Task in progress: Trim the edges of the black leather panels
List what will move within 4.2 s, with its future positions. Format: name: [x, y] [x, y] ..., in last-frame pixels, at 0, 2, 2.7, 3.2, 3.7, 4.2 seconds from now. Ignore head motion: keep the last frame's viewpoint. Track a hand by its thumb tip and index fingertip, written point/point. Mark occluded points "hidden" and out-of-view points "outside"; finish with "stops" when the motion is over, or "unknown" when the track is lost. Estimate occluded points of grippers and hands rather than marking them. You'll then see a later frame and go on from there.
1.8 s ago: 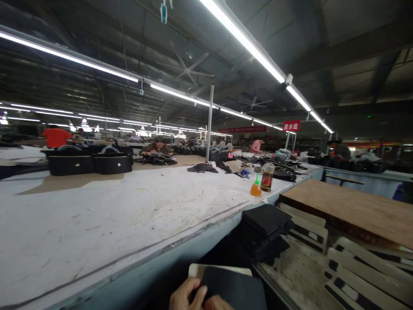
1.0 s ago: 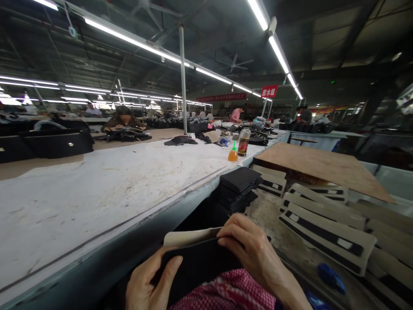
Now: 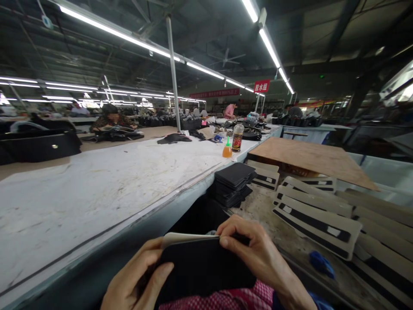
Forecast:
black leather panel: [203, 269] [197, 275] [199, 264] [199, 265] [205, 264] [224, 282]
beige panel with black stripe: [187, 238] [195, 235] [197, 235] [199, 235] [203, 234] [210, 247]
right hand: [219, 236]/[222, 250] [224, 249]/[227, 263] [228, 238]/[229, 253] [227, 235]/[228, 253] [223, 235]/[227, 251] [215, 244]/[222, 261]

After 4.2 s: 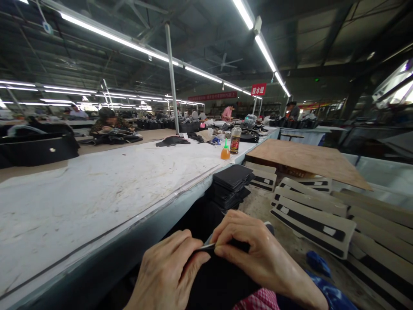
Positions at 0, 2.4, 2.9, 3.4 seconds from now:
black leather panel: [219, 280] [215, 262] [217, 258] [226, 256]
beige panel with black stripe: [206, 247] [217, 219] [220, 215] [229, 215]
right hand: [211, 244]/[218, 260] [232, 208]/[239, 216] [235, 208]/[240, 216] [239, 214]/[246, 226]

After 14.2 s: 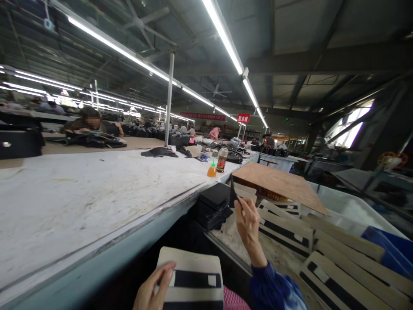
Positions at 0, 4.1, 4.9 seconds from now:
black leather panel: [232, 192] [190, 304] [189, 303]
beige panel with black stripe: [190, 280] [193, 263] [189, 263]
left hand: [170, 266]/[176, 263] [167, 266]/[161, 291] [160, 268]/[149, 285]
right hand: [232, 203]/[230, 197] [218, 276]/[222, 294] [216, 267]/[221, 286]

